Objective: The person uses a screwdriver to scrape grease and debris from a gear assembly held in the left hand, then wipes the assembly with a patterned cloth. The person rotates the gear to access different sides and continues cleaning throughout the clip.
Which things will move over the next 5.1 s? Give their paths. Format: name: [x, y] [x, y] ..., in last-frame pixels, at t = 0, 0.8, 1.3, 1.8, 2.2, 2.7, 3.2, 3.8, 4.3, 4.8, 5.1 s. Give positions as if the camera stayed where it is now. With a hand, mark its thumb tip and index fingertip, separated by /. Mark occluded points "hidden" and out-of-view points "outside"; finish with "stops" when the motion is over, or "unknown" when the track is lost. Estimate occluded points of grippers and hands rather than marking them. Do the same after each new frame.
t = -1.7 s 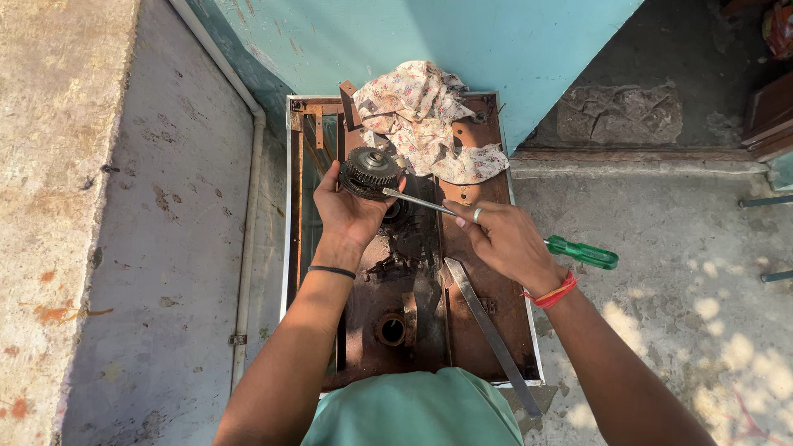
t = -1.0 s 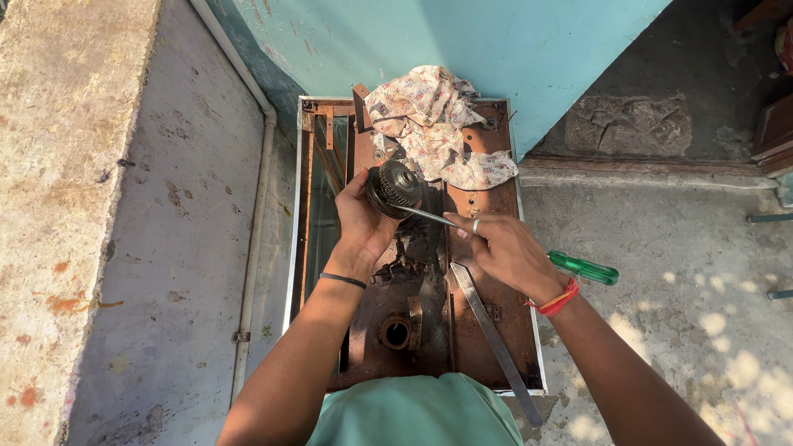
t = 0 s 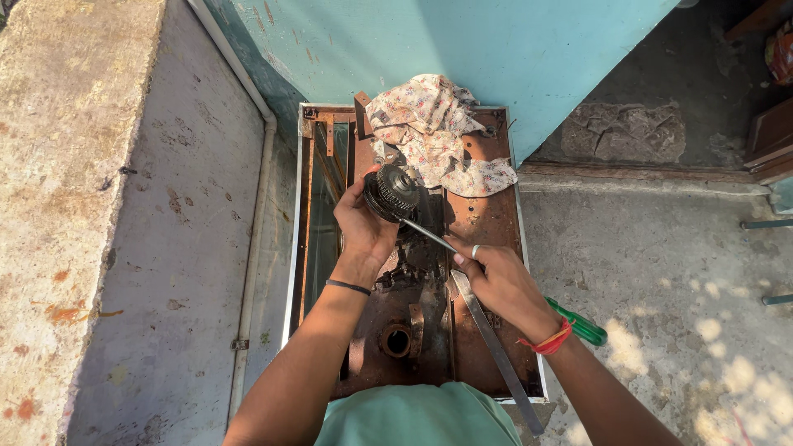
green-handled screwdriver: [483, 269] [459, 262] [470, 275] [467, 271] [460, 269] [473, 273] [468, 270] [474, 283] [464, 279] [453, 276] [468, 288]
left hand: [360, 181]/[380, 165] [359, 186]/[371, 165] [358, 185]/[374, 171] [357, 180]/[367, 175] [359, 183]/[374, 176] [365, 185]/[370, 175] [365, 181]/[370, 173] [351, 182]/[368, 176] [352, 182]/[374, 170] stops
right hand: [457, 259]/[445, 235] [434, 251]/[428, 230] [448, 263]/[437, 239] [450, 264]/[435, 234] [440, 257]/[429, 230] [455, 270]/[443, 236] [445, 261]/[434, 227] [446, 269]/[434, 242] [434, 266]/[426, 242] [425, 258]/[418, 237] [437, 270]/[431, 249]

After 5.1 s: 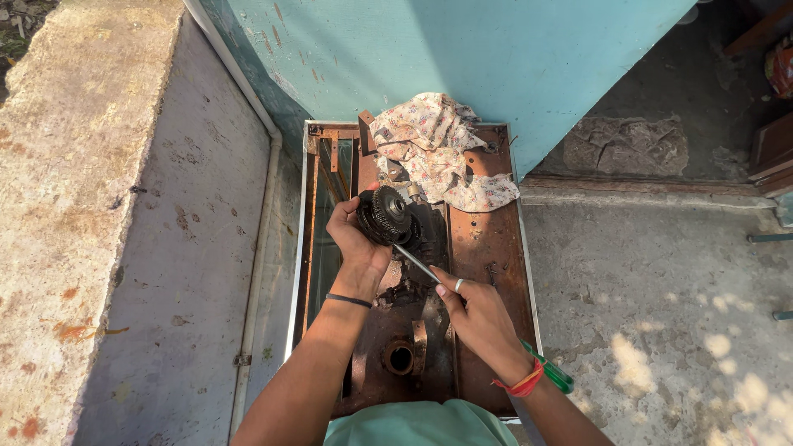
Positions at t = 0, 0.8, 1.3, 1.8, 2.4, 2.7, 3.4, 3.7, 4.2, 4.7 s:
dark metal gear assembly: [384, 216] [390, 219] [390, 220] [391, 227] [368, 238] [363, 243] [373, 237] [382, 221] [393, 226] [405, 229]
green-handled screwdriver: [468, 304] [474, 307] [476, 302] [417, 270] [176, 241] [185, 247] [409, 262] [478, 283] [518, 265] [519, 261]
left hand: [354, 200]/[378, 184] [361, 203]/[385, 188] [361, 205]/[384, 190] [356, 216]/[379, 204] [337, 221]/[358, 218] [333, 226]/[352, 223] [333, 221]/[361, 211] [347, 212]/[392, 204] [361, 212]/[413, 212] [382, 221]/[429, 220]
right hand: [436, 285]/[431, 264] [445, 292]/[439, 270] [448, 291]/[438, 267] [412, 274]/[411, 257] [178, 238]/[184, 255] [185, 242]/[185, 253] [409, 265]/[397, 271] [458, 277]/[456, 265] [486, 265]/[483, 251] [491, 260]/[489, 247]

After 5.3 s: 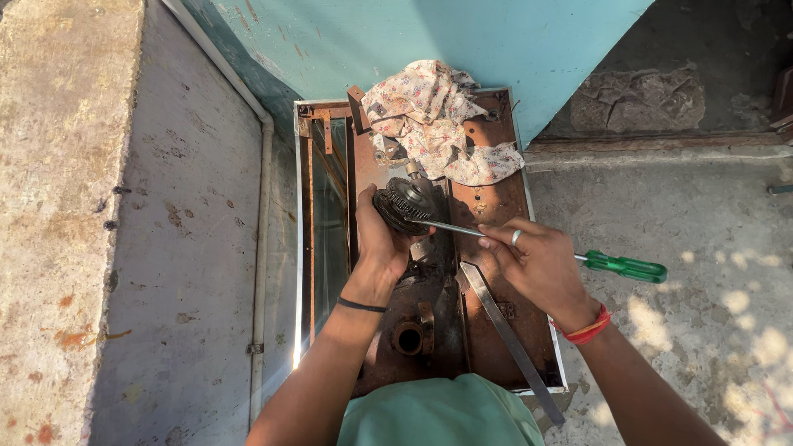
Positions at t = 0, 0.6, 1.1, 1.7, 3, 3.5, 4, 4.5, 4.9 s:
dark metal gear assembly: [404, 206] [400, 205] [392, 207] [395, 205] [386, 177] [381, 183] [381, 191] stops
green-handled screwdriver: [520, 244] [502, 280] [500, 285] [491, 280] [492, 215] [498, 217] [469, 234] [480, 248] [467, 243]
left hand: [372, 188]/[412, 186] [372, 196]/[388, 173] [353, 184]/[376, 178] [359, 184]/[376, 179] [355, 171]/[390, 154] [346, 165]/[372, 152] [347, 174]/[367, 160] [345, 168]/[363, 157] [343, 176]/[365, 166]
right hand: [484, 243]/[481, 229] [468, 268]/[468, 252] [468, 272]/[470, 258] [459, 268]/[461, 255] [454, 209]/[446, 192] [458, 218]/[449, 207] [428, 227]/[421, 211] [442, 241]/[438, 224] [436, 236]/[432, 219]

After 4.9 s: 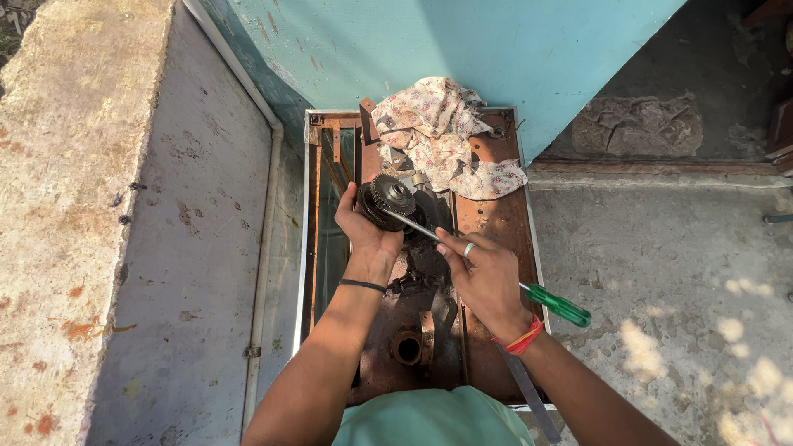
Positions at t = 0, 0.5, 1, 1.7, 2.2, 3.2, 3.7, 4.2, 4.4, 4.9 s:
dark metal gear assembly: [387, 202] [384, 197] [389, 204] [391, 205] [386, 207] [386, 220] [368, 232] [369, 225] [369, 221] [399, 212]
green-handled screwdriver: [471, 255] [483, 258] [473, 256] [486, 261] [488, 260] [310, 260] [223, 257] [316, 265] [351, 255] [436, 219]
left hand: [351, 185]/[374, 176] [354, 179]/[370, 173] [350, 180]/[368, 180] [359, 184]/[373, 180] [354, 188]/[376, 180] [351, 205]/[366, 197] [338, 212]/[360, 202] [337, 218]/[362, 203] [339, 217]/[361, 206] [362, 201]/[396, 191]
right hand: [441, 247]/[437, 230] [454, 251]/[450, 233] [440, 248]/[436, 231] [451, 256]/[448, 239] [458, 250]/[454, 233] [269, 257]/[261, 247] [167, 254]/[162, 250] [284, 260]/[276, 248] [333, 246]/[328, 232] [389, 235]/[413, 220]

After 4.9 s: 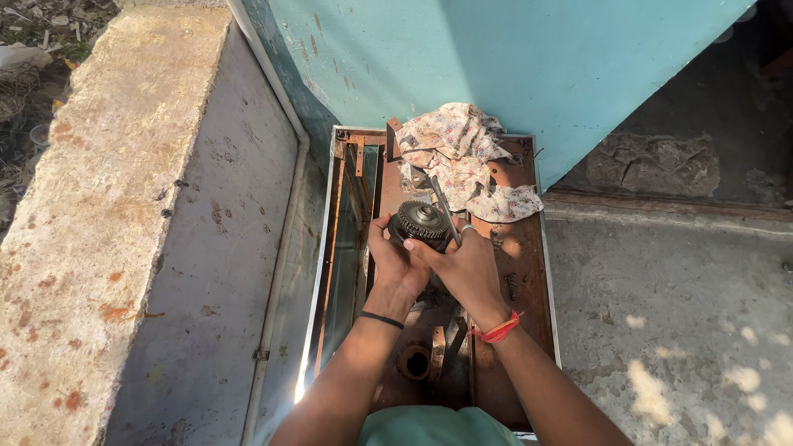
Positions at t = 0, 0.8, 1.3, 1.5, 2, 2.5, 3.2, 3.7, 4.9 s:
green-handled screwdriver: [456, 235] [506, 260] [543, 266] [539, 267] [532, 287] [526, 291] [534, 281] [530, 272] [535, 292]
left hand: [386, 214]/[418, 208] [380, 211]/[414, 202] [384, 217]/[411, 206] [383, 212]/[405, 205] [382, 220]/[398, 210] [380, 218]/[394, 211] [392, 224]/[421, 212] [391, 226]/[421, 218] [392, 214]/[410, 216]
right hand: [410, 247]/[433, 235] [493, 255]/[494, 250] [492, 257]/[490, 239] [488, 259]/[485, 245] [479, 267]/[477, 253] [471, 270]/[470, 256] [486, 260]/[485, 247] [486, 257]/[485, 243] [484, 267]/[482, 247]

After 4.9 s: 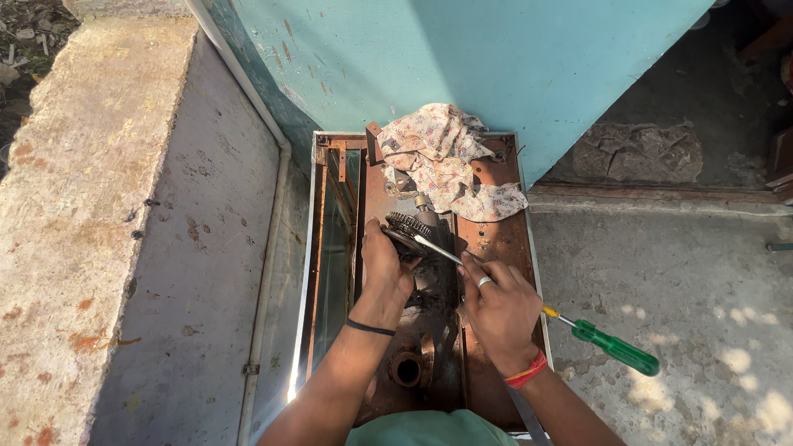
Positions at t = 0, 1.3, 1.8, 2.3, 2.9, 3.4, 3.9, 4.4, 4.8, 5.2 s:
dark metal gear assembly: [406, 234] [409, 231] [406, 235] [392, 244] [379, 248] [382, 248] [391, 244] [404, 247] stops
green-handled screwdriver: [518, 297] [502, 294] [489, 283] [448, 270] [204, 271] [293, 283] [468, 230] [442, 208] [435, 207] [425, 179]
left hand: [372, 221]/[391, 222] [381, 217]/[385, 207] [374, 220]/[372, 206] [361, 233]/[385, 227] [356, 229]/[390, 218] [358, 231]/[388, 223] [364, 216]/[379, 215] [383, 219]/[396, 220] [379, 219]/[394, 220] [374, 223]/[390, 221]
right hand: [466, 273]/[463, 253] [454, 271]/[454, 257] [456, 259]/[459, 244] [431, 260]/[430, 239] [161, 263]/[165, 260] [224, 278]/[225, 281] [422, 228]/[420, 220] [403, 223]/[405, 220] [402, 220]/[402, 220] [380, 188]/[384, 189]

